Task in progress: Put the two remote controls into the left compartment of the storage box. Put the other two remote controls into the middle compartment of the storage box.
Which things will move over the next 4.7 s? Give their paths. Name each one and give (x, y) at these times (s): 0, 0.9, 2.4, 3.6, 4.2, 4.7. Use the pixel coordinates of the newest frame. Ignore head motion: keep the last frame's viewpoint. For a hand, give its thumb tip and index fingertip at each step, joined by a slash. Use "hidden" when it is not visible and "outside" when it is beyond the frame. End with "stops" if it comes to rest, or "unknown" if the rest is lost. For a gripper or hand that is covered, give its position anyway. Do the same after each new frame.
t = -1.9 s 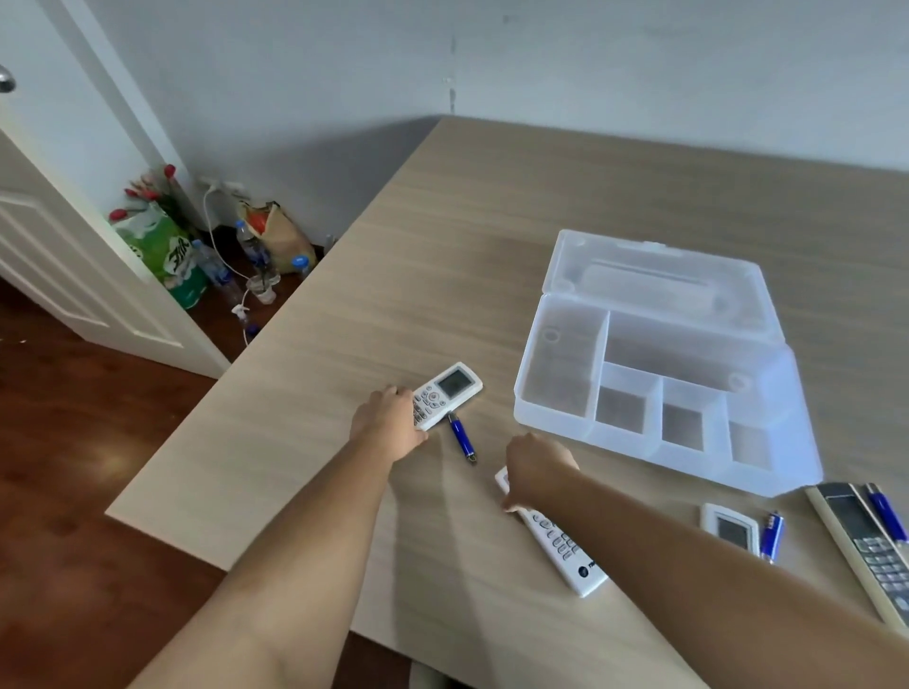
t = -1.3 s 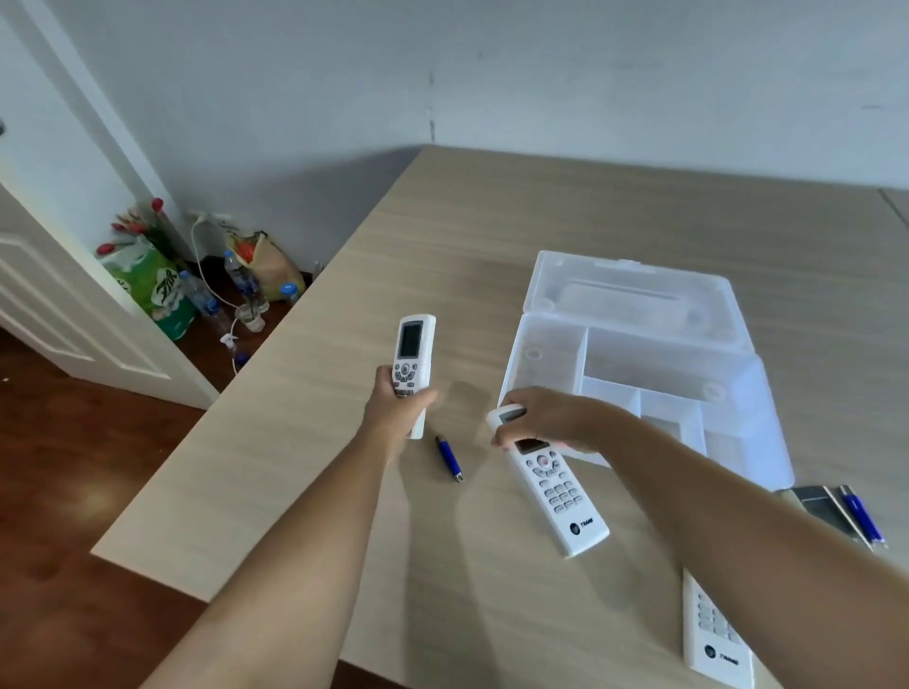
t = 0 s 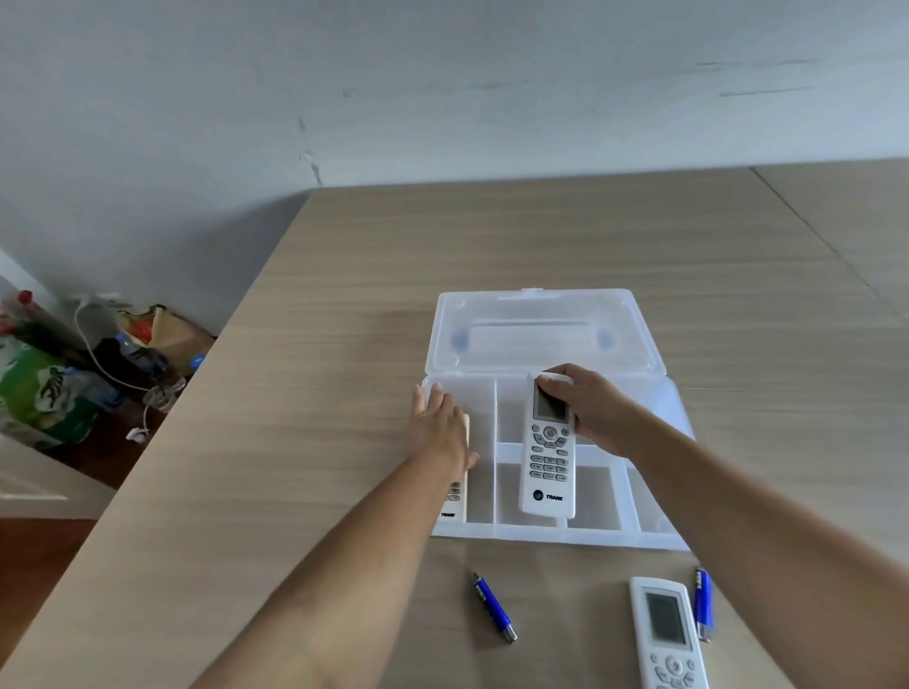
white remote control: (550, 446) (432, 454) (444, 505) stops
white remote control: (669, 651) (669, 651) (669, 651) (617, 628) (469, 442) (453, 426)
black and cream remote control: (773, 554) (773, 554) hidden (798, 598) (603, 461) (540, 425)
left hand: (476, 446)/(448, 404) (399, 457)/(416, 454) (558, 513)/(558, 519) (671, 681)/(620, 586) (501, 420)/(461, 403) (470, 395)/(451, 365)
right hand: (538, 380)/(535, 384) (444, 394)/(449, 384) (664, 463)/(647, 472) (764, 589)/(787, 593) (597, 420)/(594, 447) (533, 391)/(535, 407)

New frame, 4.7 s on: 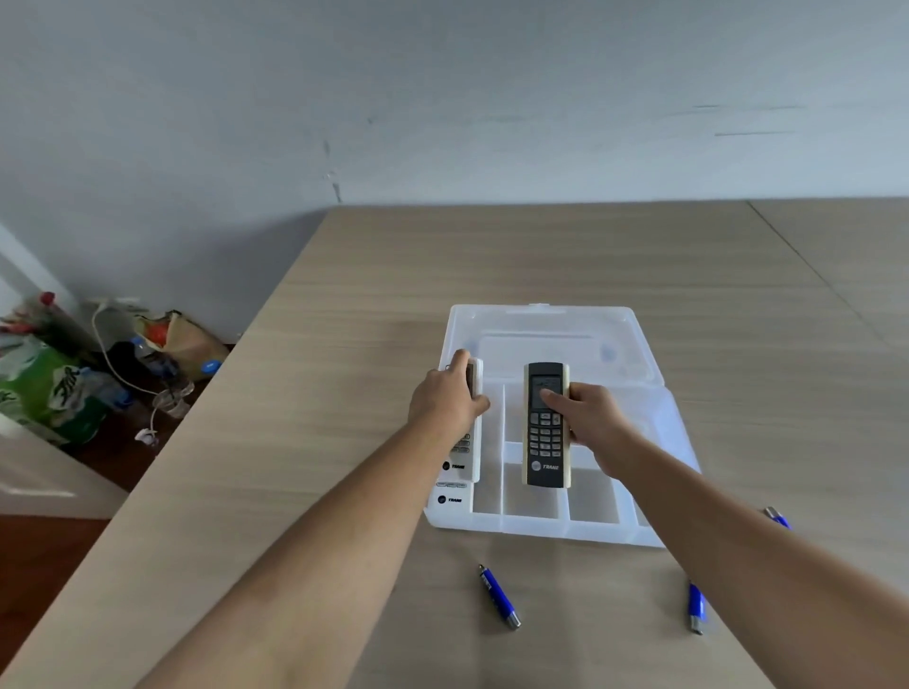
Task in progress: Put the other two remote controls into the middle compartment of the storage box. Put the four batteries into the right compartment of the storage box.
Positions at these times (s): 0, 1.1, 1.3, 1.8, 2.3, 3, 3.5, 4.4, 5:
white remote control: (464, 425) (453, 460) (453, 460) (455, 460) (453, 458) stops
black and cream remote control: (547, 425) (485, 452) (485, 457) (491, 469) (488, 465) (489, 468) (488, 456) stops
blue battery: (377, 569) (377, 569) (377, 569) (377, 569) (377, 569) (377, 569) (377, 569) (468, 436) (666, 495)
blue battery: (498, 597) (498, 597) (498, 597) (498, 597) (498, 597) (498, 597) (498, 597) (558, 501) (701, 465)
left hand: (482, 396)/(465, 368) (448, 421)/(444, 402) (447, 422)/(444, 399) (449, 423)/(445, 395) (451, 424)/(444, 393) (454, 424)/(445, 394) (382, 487)/(363, 486) (466, 392)/(458, 396) (656, 472)/(665, 475)
right hand: (541, 393)/(542, 408) (487, 414)/(486, 403) (485, 421)/(489, 408) (480, 447)/(492, 419) (494, 475)/(495, 415) (490, 432)/(495, 418) (475, 535)/(491, 553) (557, 493)/(550, 489) (710, 459)/(699, 441)

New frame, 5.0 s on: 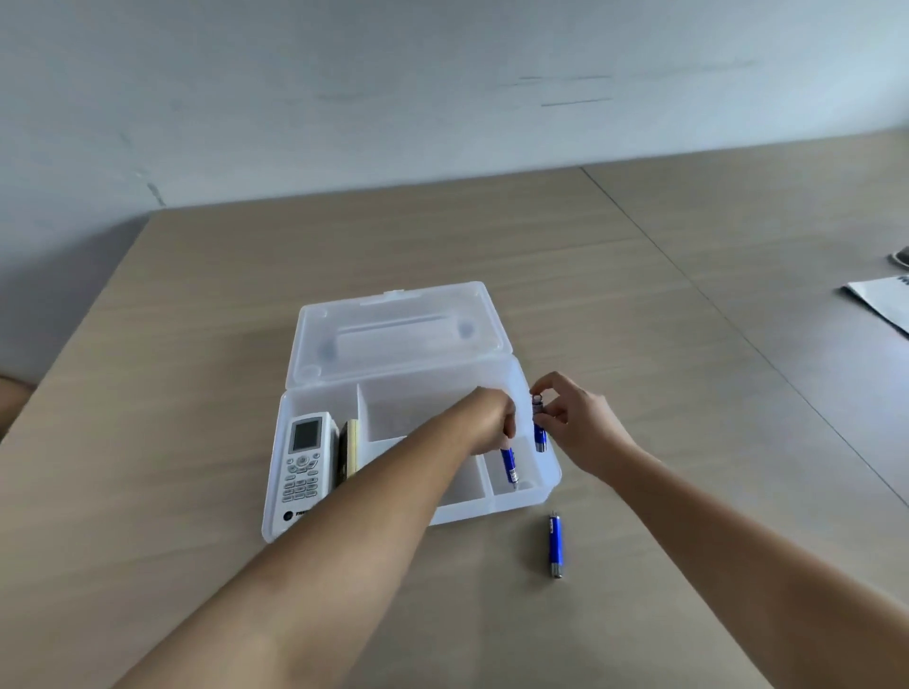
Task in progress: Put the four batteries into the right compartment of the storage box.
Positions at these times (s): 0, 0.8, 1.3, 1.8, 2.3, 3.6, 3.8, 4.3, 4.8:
blue battery: (508, 460) (495, 457) (493, 465) (514, 470) (529, 475) (508, 469) stops
blue battery: (538, 423) (528, 458) (535, 479) (531, 466) stops
blue battery: (555, 544) (555, 544) (555, 544) (555, 544) (555, 544) (556, 538) (557, 530) (548, 449) (456, 422)
blue battery: (626, 461) (626, 461) (626, 461) (626, 461) (626, 461) (616, 465) (625, 487) (587, 416) (510, 459)
left hand: (505, 439)/(512, 439) (485, 439)/(493, 437) (489, 449)/(489, 439) (501, 428)/(506, 420) (516, 438)/(511, 438) (566, 556)/(535, 558) (565, 545)/(536, 542) (557, 467)/(554, 478) (451, 409)/(448, 425)
right hand: (545, 416)/(534, 401) (525, 442)/(518, 428) (530, 442)/(520, 441) (553, 432)/(545, 418) (552, 437)/(549, 423) (623, 475)/(606, 459) (636, 493)/(627, 489) (595, 406)/(587, 388) (511, 438)/(504, 429)

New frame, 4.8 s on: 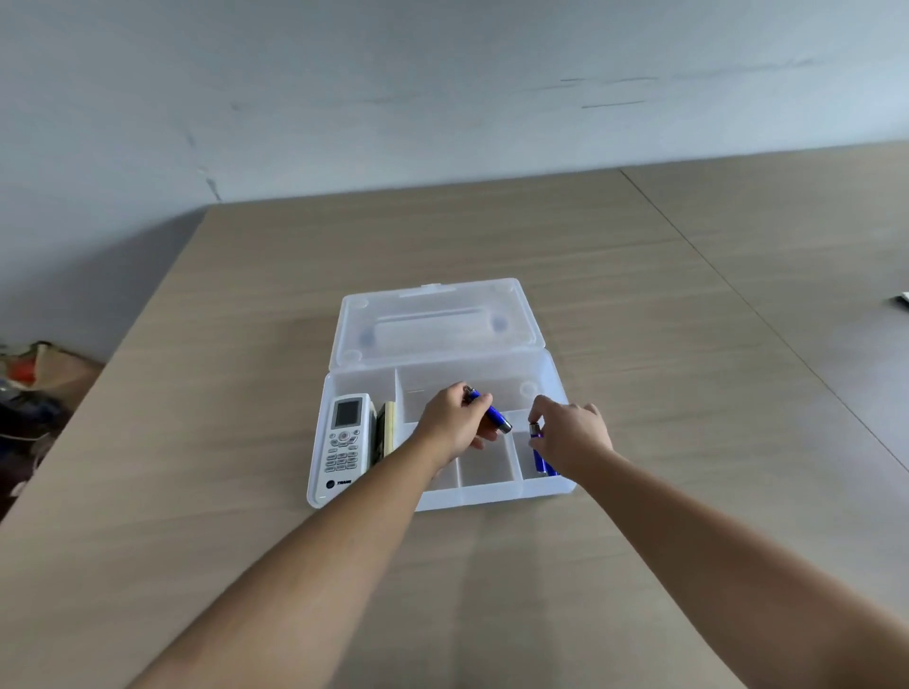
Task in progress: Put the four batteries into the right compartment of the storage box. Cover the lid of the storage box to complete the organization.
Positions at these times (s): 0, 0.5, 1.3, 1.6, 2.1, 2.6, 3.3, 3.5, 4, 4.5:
blue battery: (489, 409) (501, 420) (539, 468) (539, 465) (539, 459) (539, 459) (539, 459) (539, 459) hidden hidden
translucent storage box lid: (435, 324) (435, 324) (435, 324) (435, 324) (435, 324) (435, 317) (436, 299) (446, 393) (445, 425) (444, 427)
left hand: (485, 396)/(481, 411) (502, 405)/(496, 423) (536, 433)/(526, 422) unknown
right hand: (541, 429)/(534, 420) (550, 434)/(546, 443) (586, 431)/(575, 419) (586, 431)/(573, 425) (561, 335)/(558, 341) (524, 310)/(529, 334) (593, 267)/(560, 276) (598, 340)/(566, 348) (478, 486)/(483, 428) (486, 531)/(480, 446)

